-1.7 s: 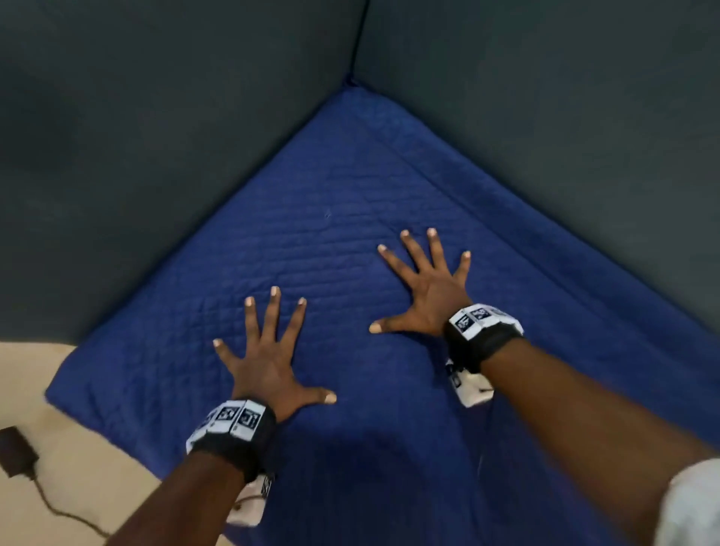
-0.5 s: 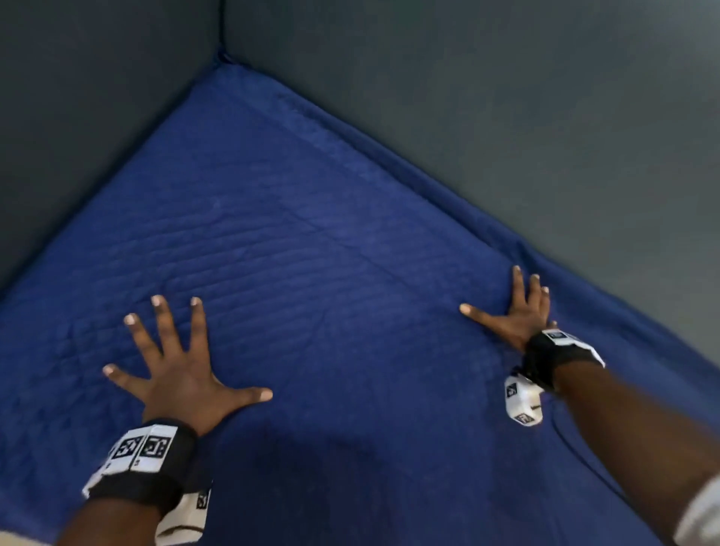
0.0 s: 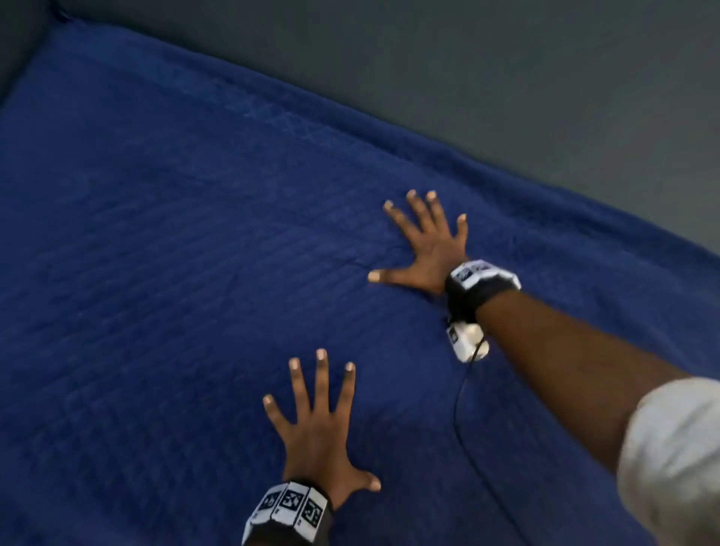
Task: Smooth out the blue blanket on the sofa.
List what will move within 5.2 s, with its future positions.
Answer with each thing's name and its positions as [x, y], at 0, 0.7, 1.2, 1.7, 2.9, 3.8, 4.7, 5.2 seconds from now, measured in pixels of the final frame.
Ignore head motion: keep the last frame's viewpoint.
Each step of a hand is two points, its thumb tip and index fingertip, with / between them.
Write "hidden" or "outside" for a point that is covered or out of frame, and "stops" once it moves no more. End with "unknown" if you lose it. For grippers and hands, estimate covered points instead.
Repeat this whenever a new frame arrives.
blue quilted blanket: [338, 304] [421, 366] [393, 345] [398, 338] [534, 381] [567, 380] [605, 386] [632, 393]
left hand: [392, 486]/[346, 361] outside/[358, 453] unknown
right hand: [370, 276]/[390, 203] [441, 326]/[464, 282] [508, 214]/[537, 201] [523, 201]/[524, 204] [627, 318]/[640, 301] [628, 280]/[627, 252] [710, 296]/[705, 280] outside

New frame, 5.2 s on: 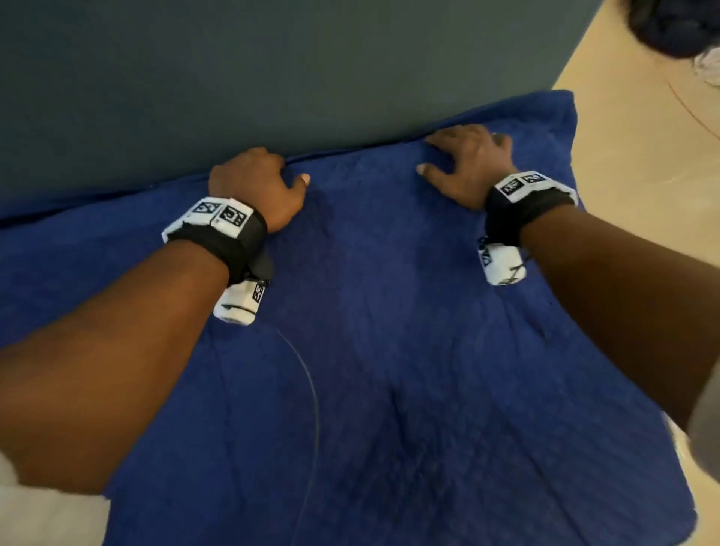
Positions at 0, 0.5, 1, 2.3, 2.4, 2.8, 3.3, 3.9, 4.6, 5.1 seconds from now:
blue quilted blanket: [349, 343] [392, 324] [373, 331] [107, 409] [92, 415] [14, 437] outside outside outside outside
left hand: [308, 179]/[282, 174] [396, 169]/[347, 162] [328, 198]/[296, 165] outside outside outside outside outside outside outside
right hand: [423, 166]/[432, 141] [492, 135]/[497, 128] [473, 149]/[484, 130] [141, 178]/[200, 178] [146, 180]/[204, 176] outside outside/[10, 231] outside outside outside

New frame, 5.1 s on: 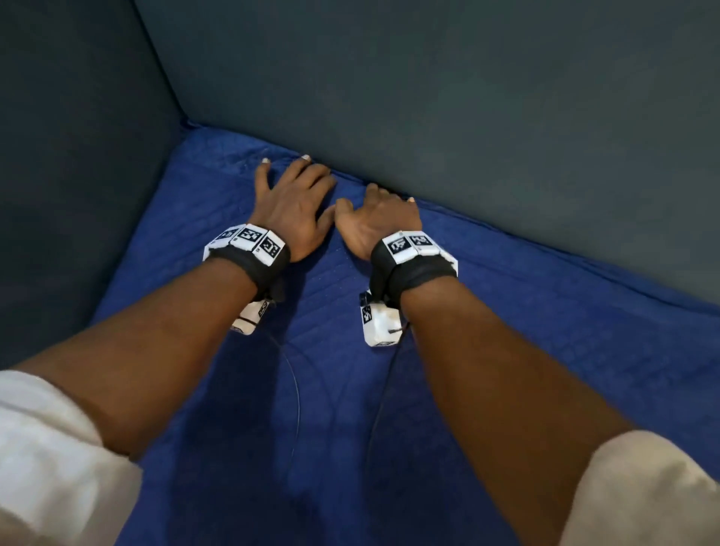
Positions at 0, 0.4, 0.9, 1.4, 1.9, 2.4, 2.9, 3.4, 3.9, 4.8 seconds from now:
blue quilted blanket: [366, 388] [351, 364] [360, 359] [426, 390] [500, 426] [581, 460] [634, 484] [694, 505] outside outside
left hand: [336, 208]/[329, 185] [294, 180]/[268, 154] [289, 155]/[270, 158] [417, 234]/[412, 216] [495, 253]/[484, 242] [622, 318]/[599, 286] [653, 316]/[598, 291] outside/[701, 324] outside/[690, 313] outside
right hand: [346, 203]/[375, 193] [342, 176]/[361, 184] [352, 240]/[368, 204] [423, 229]/[428, 203] [538, 271]/[549, 261] [625, 295]/[618, 288] [708, 345]/[715, 317] [718, 333]/[706, 324] outside outside

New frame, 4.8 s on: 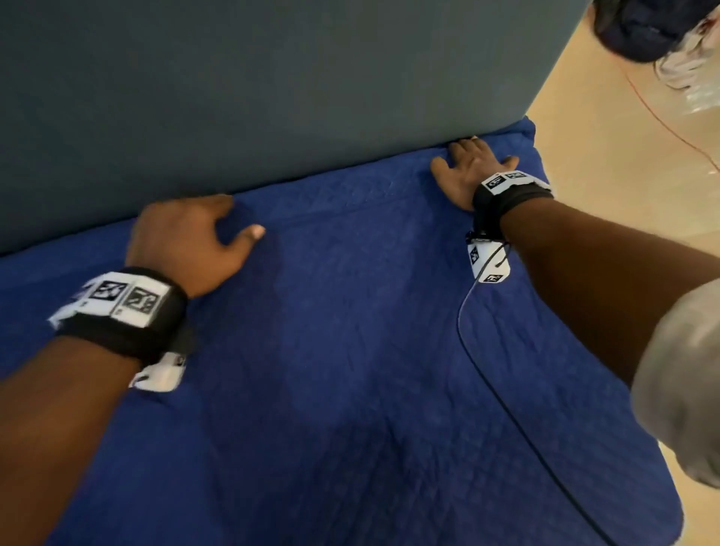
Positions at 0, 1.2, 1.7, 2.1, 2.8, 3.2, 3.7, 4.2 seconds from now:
blue quilted blanket: [332, 360] [400, 345] [387, 385] [304, 412] [226, 545] [279, 460] [366, 465] [338, 456]
left hand: [263, 228]/[231, 211] [455, 198]/[398, 180] [422, 319]/[378, 243] outside/[278, 456] outside outside outside outside
right hand: [436, 156]/[451, 146] [505, 133]/[525, 122] [535, 345]/[561, 308] [537, 441]/[582, 391] outside/[499, 525] outside [689, 510]/[668, 502] [687, 507]/[676, 506]

